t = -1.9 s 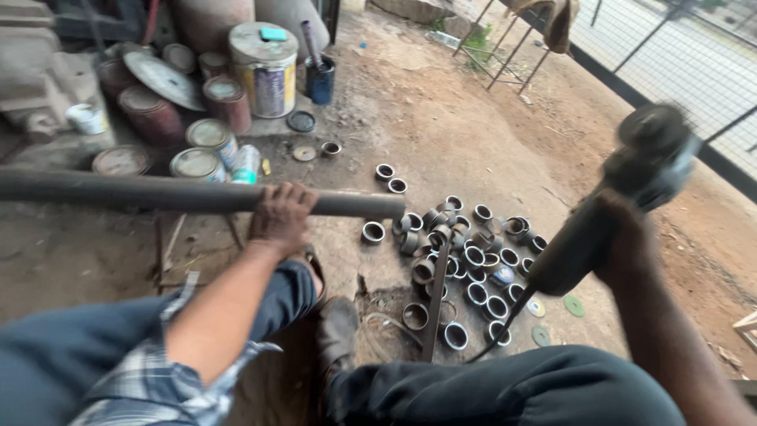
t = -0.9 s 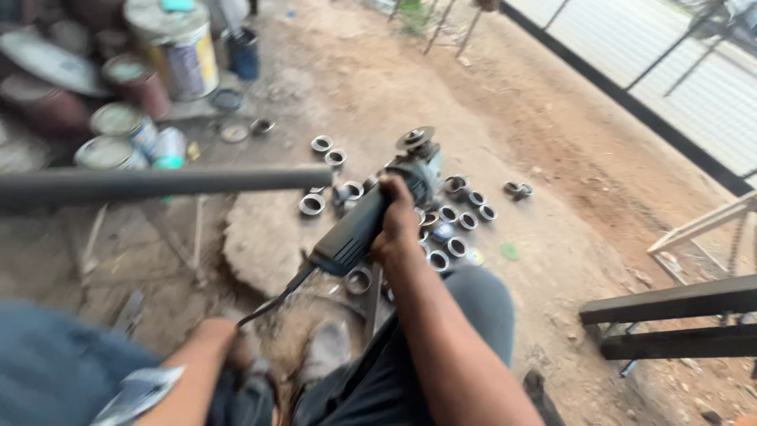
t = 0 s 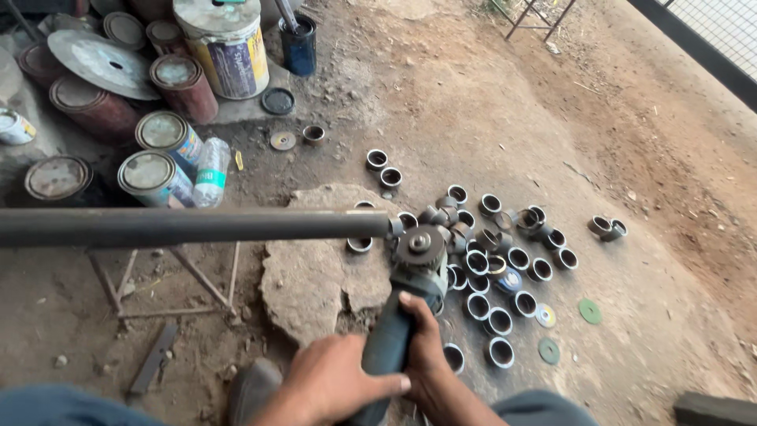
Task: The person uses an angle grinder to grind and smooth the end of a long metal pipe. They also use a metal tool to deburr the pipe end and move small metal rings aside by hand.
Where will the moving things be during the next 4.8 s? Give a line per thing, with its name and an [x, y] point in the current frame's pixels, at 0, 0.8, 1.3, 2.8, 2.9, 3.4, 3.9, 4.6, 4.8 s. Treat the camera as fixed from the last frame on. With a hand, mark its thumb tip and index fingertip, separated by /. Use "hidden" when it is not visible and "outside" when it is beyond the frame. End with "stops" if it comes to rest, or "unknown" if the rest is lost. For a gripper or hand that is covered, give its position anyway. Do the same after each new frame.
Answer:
angle grinder: [400, 319] [386, 316] [379, 338] [312, 297] stops
left hand: [405, 388]/[368, 367] [369, 401]/[352, 384] [378, 419]/[354, 400] [334, 347]/[290, 314] [336, 343]/[292, 313] [344, 282]/[334, 246] [331, 323]/[332, 283] [320, 338]/[323, 298] [323, 338]/[326, 297]
right hand: [406, 295]/[385, 314] [387, 311]/[368, 322] [368, 331]/[368, 354] [349, 317]/[346, 312] [345, 320]/[343, 313] [351, 303]/[353, 291] [325, 373]/[329, 331] stops

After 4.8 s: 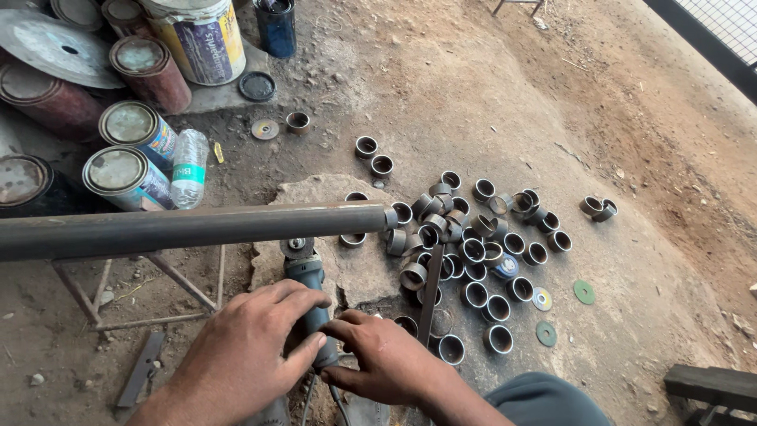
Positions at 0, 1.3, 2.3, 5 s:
left hand: [318, 344]/[319, 299] [383, 425]/[392, 344] [378, 421]/[387, 341] unknown
right hand: [325, 379]/[325, 332] [344, 356]/[348, 327] [343, 368]/[341, 334] [512, 236]/[512, 228]

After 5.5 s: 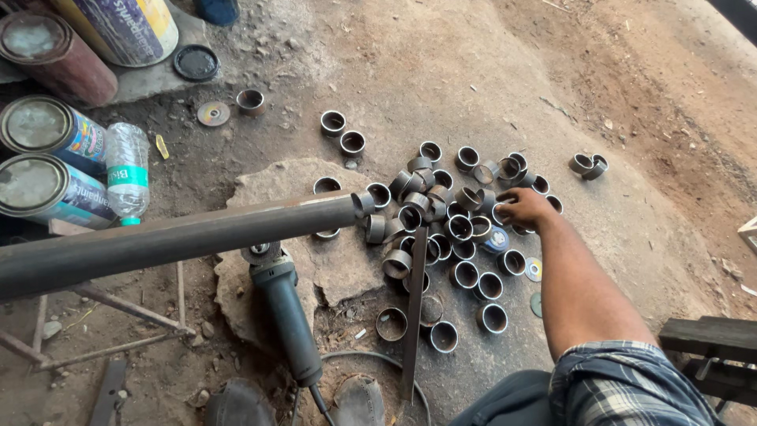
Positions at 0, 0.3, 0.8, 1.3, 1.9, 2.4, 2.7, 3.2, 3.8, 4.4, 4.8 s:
small metal ring: [392, 324] [392, 324] [392, 324] [392, 324] [389, 328] [379, 316] [397, 241] [372, 209] [371, 207] [362, 209] [365, 204]
left hand: outside outside outside outside outside/[299, 378] outside/[302, 380] outside/[298, 389] outside/[276, 397] outside/[257, 403] outside/[256, 412] outside/[250, 420]
right hand: [499, 209]/[499, 199] [503, 205]/[503, 196] [534, 209]/[532, 198] [483, 238]/[471, 227] [418, 371]/[396, 359] [388, 324]/[384, 314] [395, 254]/[395, 230] [374, 213]/[375, 208] [380, 194]/[368, 185] [370, 195]/[359, 183] [385, 178]/[369, 178]

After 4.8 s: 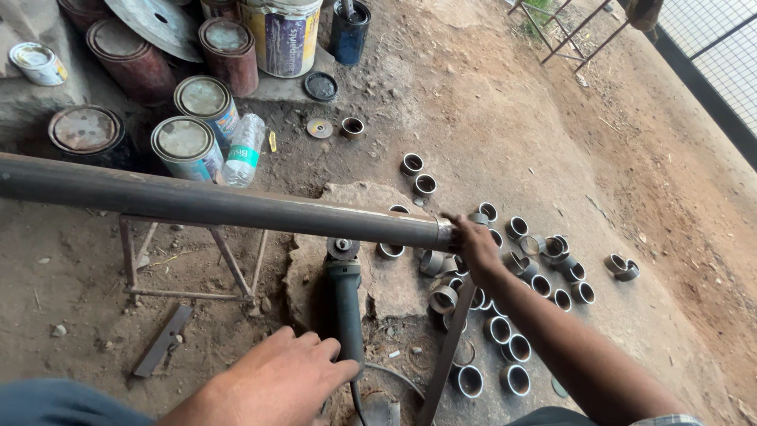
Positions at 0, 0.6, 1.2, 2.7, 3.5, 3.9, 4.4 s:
long flat metal bar tool: [446, 355] [446, 355] [446, 355] [446, 355] [446, 355] [446, 355] [454, 341]
left hand: outside/[339, 377] [318, 400]/[333, 368] [314, 404]/[332, 377] [323, 381]/[351, 355] [319, 387]/[330, 359] [323, 388]/[339, 365] outside/[418, 390]
right hand: [465, 217]/[446, 215] [473, 191]/[431, 189] [465, 199]/[430, 196] [446, 192]/[419, 188] [480, 191]/[445, 187] [459, 201]/[439, 203] [452, 330]/[470, 332]

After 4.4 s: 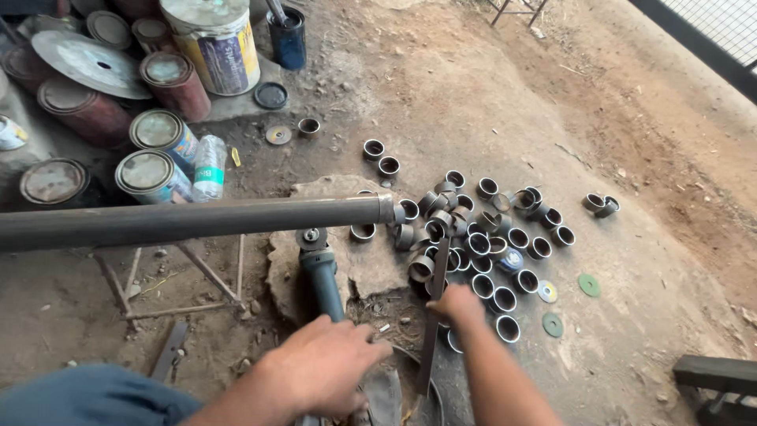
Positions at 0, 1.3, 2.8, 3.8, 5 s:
long flat metal bar tool: [433, 316] [418, 278] [404, 263] [401, 269] [400, 273]
left hand: [353, 408]/[373, 358] [239, 234]/[252, 191] [236, 227]/[246, 201] stops
right hand: [427, 305]/[446, 304] [401, 276]/[414, 251] [390, 257]/[399, 239] [385, 265]/[392, 247] [387, 265]/[393, 249]

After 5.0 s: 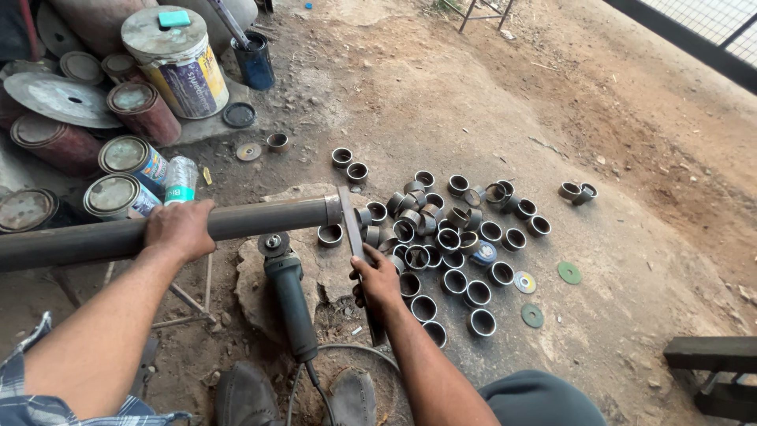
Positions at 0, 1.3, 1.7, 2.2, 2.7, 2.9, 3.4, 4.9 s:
long metal pipe: [169, 232] [154, 240] [153, 240] [162, 235] [171, 234] [178, 232] [179, 232] [211, 230]
long flat metal bar tool: [361, 265] [362, 270] [379, 280] [398, 265] [377, 247] [367, 249] [365, 258] [358, 267]
left hand: [206, 242]/[210, 216] [209, 241]/[216, 222] [204, 248]/[215, 227] [238, 244]/[240, 200] [223, 251]/[230, 223] [223, 249]/[234, 221] stops
right hand: [354, 261]/[363, 245] [355, 270]/[364, 251] [364, 285]/[385, 264] [386, 260]/[408, 246] [367, 249]/[380, 230] [358, 254]/[368, 235] [354, 258]/[368, 238] [348, 268]/[363, 248]

